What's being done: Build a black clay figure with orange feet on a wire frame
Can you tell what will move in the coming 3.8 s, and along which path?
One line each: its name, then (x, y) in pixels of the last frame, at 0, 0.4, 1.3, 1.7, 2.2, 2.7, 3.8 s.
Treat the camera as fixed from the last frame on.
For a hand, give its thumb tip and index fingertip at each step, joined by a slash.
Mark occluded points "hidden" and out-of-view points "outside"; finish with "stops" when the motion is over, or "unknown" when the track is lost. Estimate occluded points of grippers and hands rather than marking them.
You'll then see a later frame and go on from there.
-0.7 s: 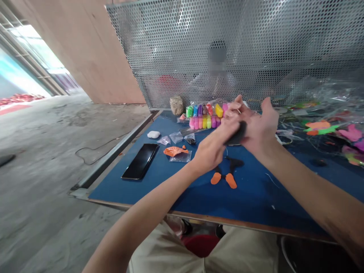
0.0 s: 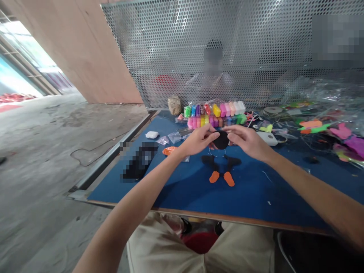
black clay lump: (221, 140) (226, 149) (223, 146) (223, 148) (225, 149) (224, 141) (224, 148)
left hand: (223, 136)/(219, 137) (226, 149)/(223, 147) (224, 141)/(223, 140) (227, 147)/(223, 148) (225, 147)/(225, 143) (222, 140)/(222, 136) (225, 151)/(223, 144)
right hand: (228, 136)/(224, 131) (228, 147)/(232, 152) (225, 152)/(226, 140) (227, 149)/(229, 148) (229, 147)/(228, 146) (227, 147)/(228, 151) (228, 146)/(226, 146)

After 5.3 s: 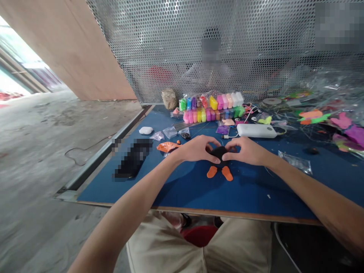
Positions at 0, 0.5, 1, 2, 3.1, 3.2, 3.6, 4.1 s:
left hand: (221, 163)/(221, 150) (220, 165)/(221, 150) (220, 165)/(218, 153) (220, 166)/(219, 151) (220, 168)/(216, 152) (220, 168)/(217, 152) (221, 161)/(213, 158) (219, 158)/(214, 154)
right hand: (221, 158)/(228, 158) (223, 160)/(227, 160) (223, 158)/(227, 159) (224, 164)/(219, 148) (219, 166)/(214, 146) (218, 166)/(214, 146) (223, 155)/(220, 146) (222, 152)/(227, 154)

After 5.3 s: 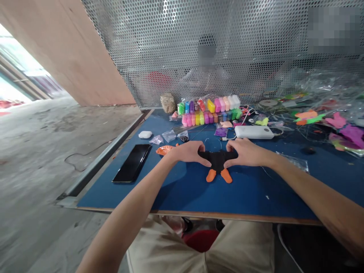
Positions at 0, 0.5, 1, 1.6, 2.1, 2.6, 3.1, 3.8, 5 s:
black clay lump: (218, 160) (218, 138) hidden hidden hidden hidden hidden hidden hidden
black wire-frame figure with orange feet: (218, 162) (217, 139) (219, 138) (219, 138) (219, 139) (219, 143) stops
left hand: (211, 166)/(203, 154) (210, 141)/(207, 134) (216, 141)/(211, 131) (218, 140)/(213, 134) (216, 138)/(212, 132) (217, 139)/(215, 134) (219, 137)/(215, 138) (218, 139)/(214, 137) (217, 135)/(216, 138)
right hand: (226, 165)/(231, 154) (226, 140)/(225, 135) (226, 138)/(225, 136) (226, 138)/(225, 137) (226, 136)/(226, 137) (225, 140)/(225, 139) (224, 138)/(226, 140) (225, 139)/(227, 142) (226, 136)/(226, 137)

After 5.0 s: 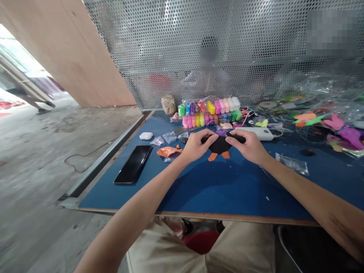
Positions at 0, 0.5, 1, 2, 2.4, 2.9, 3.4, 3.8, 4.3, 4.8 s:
black wire-frame figure with orange feet: (220, 145) (225, 137) (226, 145) (224, 146) stops
left hand: (218, 136)/(216, 140) (218, 133)/(214, 128) (223, 144)/(217, 127) (219, 137)/(219, 140) (223, 142)/(221, 138) (224, 141)/(220, 145) (223, 140)/(223, 139) (223, 138)/(225, 138) (222, 137)/(223, 136) (224, 138)/(223, 134)
right hand: (227, 138)/(227, 139) (229, 135)/(230, 136) (226, 141)/(229, 143) (225, 145)/(228, 146) (226, 142)/(234, 149) (226, 142)/(231, 148) (224, 143)/(226, 144) (222, 143)/(226, 141) (228, 138)/(227, 140) (226, 140)/(226, 140)

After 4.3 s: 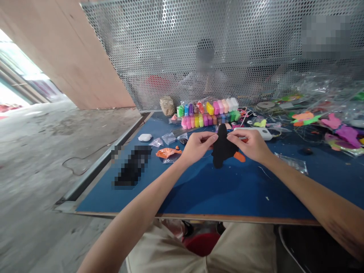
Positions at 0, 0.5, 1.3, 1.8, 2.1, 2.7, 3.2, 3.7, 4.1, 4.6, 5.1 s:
black wire-frame figure with orange feet: (224, 148) (223, 148) (227, 129) (223, 138) (223, 138) (220, 132) (216, 137) (215, 139) (214, 140) (218, 142) (218, 142)
left hand: (220, 137)/(222, 136) (223, 138)/(222, 134) (210, 125)/(207, 124) (218, 136)/(219, 137) (218, 137)/(218, 137) (217, 137)/(213, 135) (221, 144)/(214, 135) (223, 145)/(216, 131) (223, 145)/(215, 134) (219, 136)/(217, 135) (220, 137)/(205, 146)
right hand: (227, 138)/(226, 140) (225, 141)/(225, 140) (236, 127)/(235, 130) (229, 137)/(227, 137) (229, 139)/(227, 143) (227, 139)/(226, 133) (223, 143)/(226, 139) (226, 140)/(225, 139) (226, 141)/(224, 142) (227, 139)/(228, 140) (226, 139)/(227, 138)

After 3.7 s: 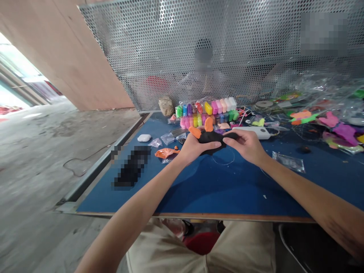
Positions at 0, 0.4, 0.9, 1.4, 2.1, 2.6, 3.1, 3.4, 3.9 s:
black wire-frame figure with orange feet: (213, 139) (212, 140) (215, 141) (216, 142) (219, 138) (219, 139) (222, 137) (220, 137) (218, 138)
left hand: (221, 145)/(214, 130) (221, 145)/(213, 133) (217, 136)/(214, 134) (217, 137)/(203, 146) (216, 138)/(214, 143) (216, 138)/(216, 136) (216, 138)/(216, 134) (214, 135)/(213, 134) (214, 135)/(212, 135)

